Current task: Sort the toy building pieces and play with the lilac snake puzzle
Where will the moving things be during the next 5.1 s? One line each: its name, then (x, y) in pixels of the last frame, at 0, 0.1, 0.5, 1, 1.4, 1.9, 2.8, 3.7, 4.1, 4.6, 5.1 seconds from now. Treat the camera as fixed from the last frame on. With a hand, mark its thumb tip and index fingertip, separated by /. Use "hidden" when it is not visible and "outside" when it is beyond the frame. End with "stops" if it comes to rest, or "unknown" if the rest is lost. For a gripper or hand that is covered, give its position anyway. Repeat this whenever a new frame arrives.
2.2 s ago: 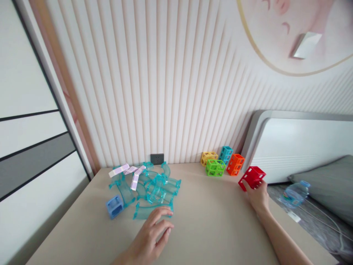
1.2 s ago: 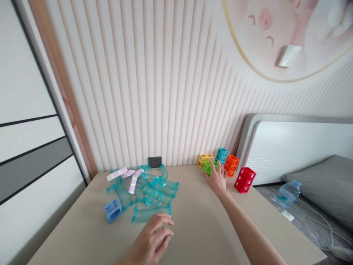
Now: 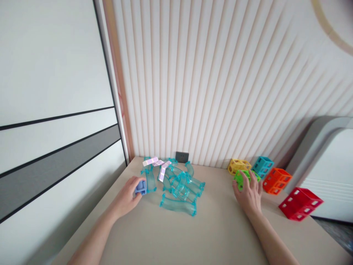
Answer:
periwinkle blue block: (141, 187) (141, 188) (146, 194) (157, 185) (181, 204) (183, 202) (191, 201) (335, 252) (326, 247) stops
left hand: (137, 192)/(146, 182) (138, 192)/(148, 183) (142, 196)/(152, 190) (153, 187)/(158, 174) (179, 206)/(183, 198) (176, 201)/(180, 194) (181, 208)/(187, 195) (187, 216)/(193, 220) (186, 216)/(194, 221) (180, 206)/(187, 208) (178, 200)/(179, 188)
right hand: (236, 180)/(240, 171) (235, 181)/(238, 171) (232, 181)/(234, 173) (212, 189)/(208, 183) (185, 215)/(187, 197) (191, 205)/(190, 202) (194, 208)/(192, 194) (329, 247)/(350, 244) (311, 235)/(320, 222) (240, 176)/(245, 171) (193, 190)/(193, 180)

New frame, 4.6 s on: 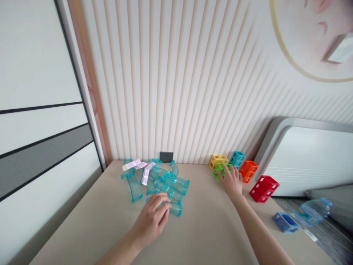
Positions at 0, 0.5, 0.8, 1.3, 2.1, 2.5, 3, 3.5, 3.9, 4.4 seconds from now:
long wavy teal track piece: (172, 208) (172, 208) (172, 208) (172, 208) (172, 208) (172, 208) (165, 195) (178, 178) (159, 219) (168, 221)
curved teal track piece: (167, 185) (167, 185) (167, 185) (167, 185) (167, 185) (162, 187) (152, 179) (151, 173) (144, 171) (172, 190)
left hand: (165, 209)/(172, 209) (163, 202)/(164, 189) (160, 202)/(164, 189) (159, 199)/(162, 190) (157, 196)/(161, 189) (156, 190)/(158, 185) (146, 183)/(149, 180) (148, 186)/(148, 180) (142, 184)/(140, 176) (163, 206)/(169, 192)
right hand: (219, 170)/(223, 165) (178, 189)/(177, 180) (172, 209)/(168, 195) (174, 214)/(166, 204) (175, 212)/(167, 205) (173, 212)/(166, 205) (179, 203)/(173, 196) (191, 190)/(185, 183) (176, 224)/(168, 213) (187, 186)/(183, 183)

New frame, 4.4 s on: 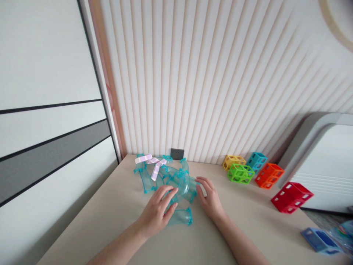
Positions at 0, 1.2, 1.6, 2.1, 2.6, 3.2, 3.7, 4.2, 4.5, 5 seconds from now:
curved teal track piece: (183, 188) (196, 176) (195, 182) (188, 181) (182, 184) (184, 191) (187, 189) (213, 177) stops
left hand: (173, 203)/(179, 190) (176, 207)/(180, 196) (176, 204)/(179, 195) (175, 203)/(178, 193) (176, 201)/(175, 191) (177, 208)/(186, 197) (178, 214)/(190, 200) (195, 188)/(197, 185) (195, 175)/(196, 174) (192, 169)/(199, 167)
right hand: (198, 186)/(194, 182) (209, 176)/(204, 180) (204, 176)/(200, 180) (194, 186)/(192, 183) (188, 194)/(186, 191) (184, 201)/(189, 202) (191, 197)/(193, 201) (218, 186)/(217, 185) (219, 187)/(216, 186) (216, 185)/(215, 183)

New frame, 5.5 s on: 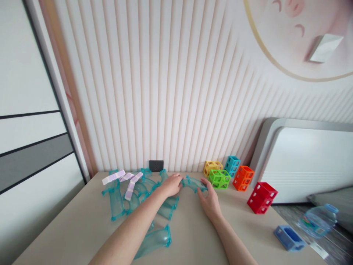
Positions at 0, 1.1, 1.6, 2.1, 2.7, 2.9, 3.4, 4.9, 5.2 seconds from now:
curved teal track piece: (195, 184) (191, 183) (191, 181) (190, 181) (190, 180) (189, 180) (189, 175) (187, 171) (187, 171)
left hand: (180, 185)/(184, 180) (185, 185)/(184, 178) (184, 187)/(183, 175) (184, 185)/(179, 181) (183, 183)/(179, 180) (183, 183)/(179, 180) (183, 178)/(178, 175) (165, 179)/(169, 169) (136, 188)/(143, 180)
right hand: (199, 187)/(200, 179) (195, 186)/(198, 176) (196, 186)/(198, 178) (195, 187)/(199, 182) (195, 185)/(197, 182) (195, 185)/(196, 183) (194, 178)/(196, 178) (216, 181)/(216, 176) (215, 181)/(216, 174)

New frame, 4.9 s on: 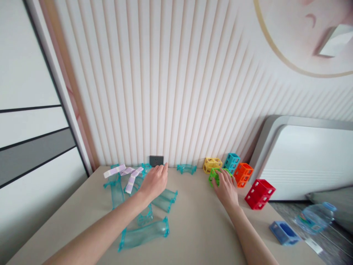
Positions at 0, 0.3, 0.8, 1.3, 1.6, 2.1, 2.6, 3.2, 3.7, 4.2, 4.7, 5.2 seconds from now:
curved teal track piece: hidden (149, 180) (149, 180) (149, 180) (149, 180) (153, 181) (155, 187) (170, 179) (185, 167) stops
left hand: (164, 174)/(168, 165) (135, 182)/(143, 174) (139, 213)/(146, 207) (139, 234)/(147, 226) (144, 230)/(148, 235) (142, 220)/(144, 228) (138, 207)/(139, 188) (160, 186)/(160, 174) (179, 168)/(175, 158) (182, 166)/(179, 161) (182, 170)/(178, 162) (182, 172)/(177, 168)
right hand: (215, 178)/(215, 172) (214, 178)/(215, 171) (165, 214)/(162, 209) (156, 233)/(150, 215) (155, 188)/(154, 177) (163, 184)/(160, 182) (169, 186)/(164, 187) (176, 187)/(178, 173) (190, 167)/(196, 160) stops

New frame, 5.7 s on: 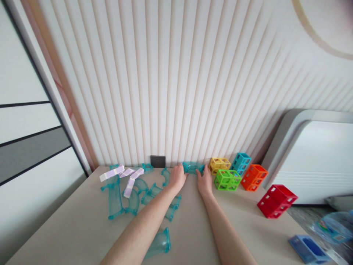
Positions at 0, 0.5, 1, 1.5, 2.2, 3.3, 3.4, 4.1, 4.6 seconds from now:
curved teal track piece: (165, 174) (165, 174) (165, 174) (165, 174) (167, 176) (174, 183) (174, 184) (168, 189) (167, 191)
curved teal track piece: (134, 202) (134, 202) (134, 202) (134, 202) (134, 202) (134, 202) (134, 202) (133, 202) (117, 197)
left hand: (187, 174)/(183, 169) (185, 174)/(180, 165) (189, 177)/(187, 171) (183, 176)/(183, 172) (135, 221)/(139, 220) (122, 203)/(127, 199) (129, 211)/(135, 206) (119, 212)/(131, 210) (113, 201)/(115, 197)
right hand: (197, 169)/(203, 163) (198, 169)/(204, 163) (199, 169)/(203, 164) (200, 170)/(201, 163) (166, 186)/(163, 186) (183, 194)/(184, 191) (182, 195)/(182, 192) (177, 201)/(175, 200) (176, 202)/(174, 200)

